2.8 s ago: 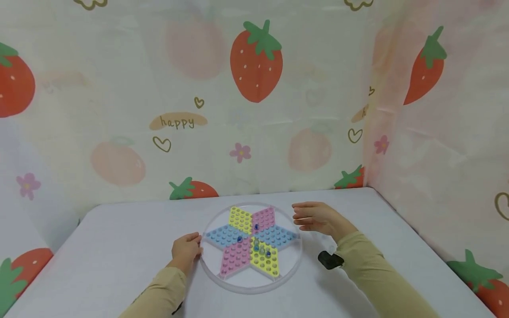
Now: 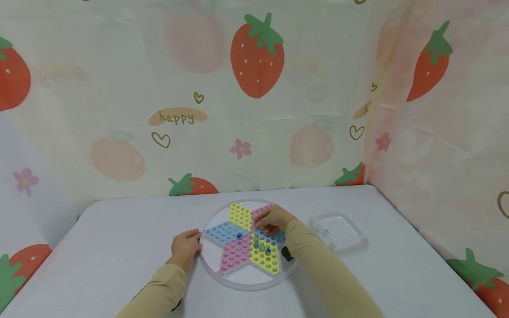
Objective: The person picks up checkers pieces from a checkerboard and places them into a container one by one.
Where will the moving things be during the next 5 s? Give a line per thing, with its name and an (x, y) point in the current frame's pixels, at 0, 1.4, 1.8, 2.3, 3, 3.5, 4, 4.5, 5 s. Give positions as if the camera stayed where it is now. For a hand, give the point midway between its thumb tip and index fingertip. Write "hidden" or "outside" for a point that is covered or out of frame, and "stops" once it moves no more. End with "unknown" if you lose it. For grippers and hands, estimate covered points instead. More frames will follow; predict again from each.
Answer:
dark blue glass marble: (256, 224) (262, 222) (268, 218) (274, 213) (284, 212) (296, 210) (308, 209) (315, 210) (321, 209)
right hand: (252, 219) (258, 215) (264, 213) (270, 209) (279, 208) (289, 206) (300, 206) (306, 206) (311, 206)

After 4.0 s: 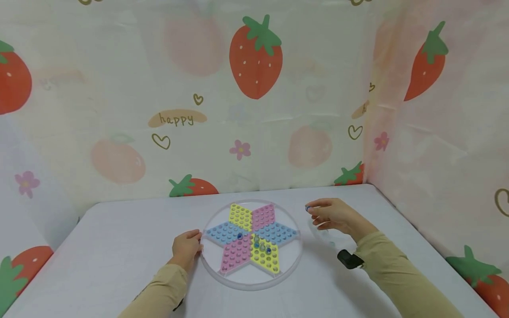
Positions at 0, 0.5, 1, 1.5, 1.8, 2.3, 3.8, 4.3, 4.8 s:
dark blue glass marble: (308, 208) (314, 209) (321, 209) (327, 210) (329, 211) (329, 213) hidden hidden hidden
right hand: (300, 205) (305, 206) (311, 206) (316, 207) (317, 207) (318, 210) (318, 203) (302, 210) (284, 221)

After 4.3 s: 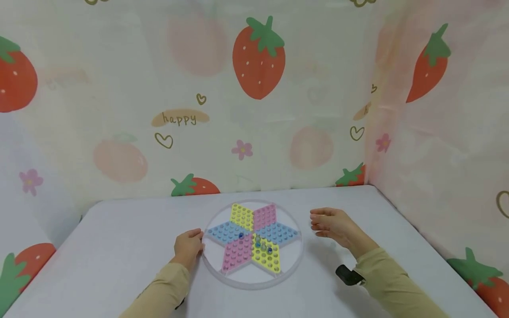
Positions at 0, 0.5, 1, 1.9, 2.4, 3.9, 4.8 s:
dark blue glass marble: (270, 250) (270, 250) (270, 250) (270, 250) (270, 249) (280, 237) (298, 224)
right hand: (303, 211) (285, 221) (272, 233) (265, 242) (264, 244) (274, 233) (291, 220)

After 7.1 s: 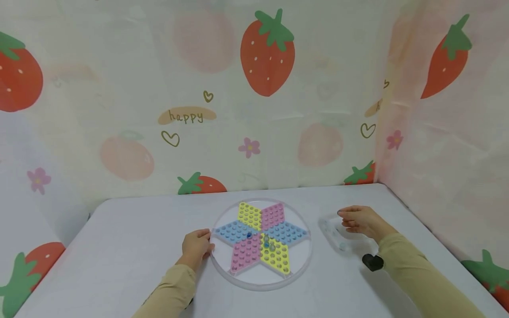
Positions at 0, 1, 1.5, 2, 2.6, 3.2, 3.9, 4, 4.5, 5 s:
dark blue glass marble: (340, 214) (336, 224) (336, 224) hidden hidden hidden hidden hidden hidden hidden
right hand: (329, 210) (330, 214) (333, 207) (325, 209) (300, 218) (274, 232) (268, 240) stops

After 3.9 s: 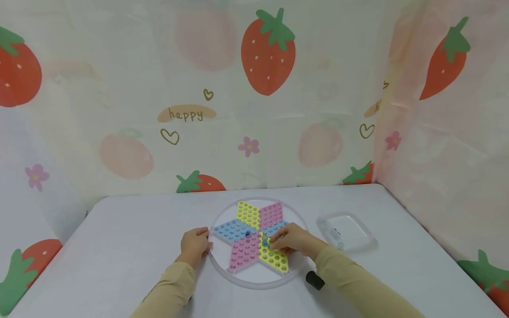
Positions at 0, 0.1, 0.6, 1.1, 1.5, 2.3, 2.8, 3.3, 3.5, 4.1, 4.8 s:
pale blue-green glass marble: (270, 246) (270, 246) (270, 245) (270, 245) (272, 242) (292, 231) (307, 228) (322, 221) (326, 219) (335, 216) (342, 211)
right hand: (266, 239) (266, 239) (266, 241) (266, 240) (268, 239) (285, 228) (299, 224) (312, 219) (315, 217) (324, 213) (331, 209)

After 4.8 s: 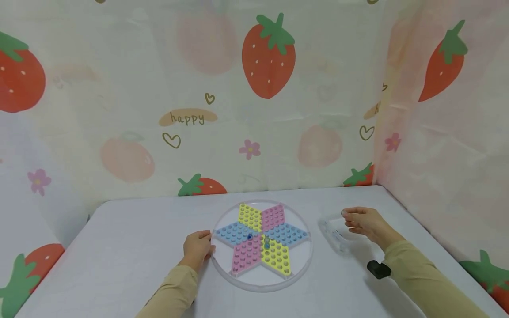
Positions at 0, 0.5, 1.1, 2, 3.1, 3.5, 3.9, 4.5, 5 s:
pale blue-green glass marble: (344, 213) (343, 214) (338, 223) hidden hidden hidden hidden hidden hidden
right hand: (332, 210) (332, 211) (330, 216) (323, 199) (279, 214) (265, 224) (263, 232) stops

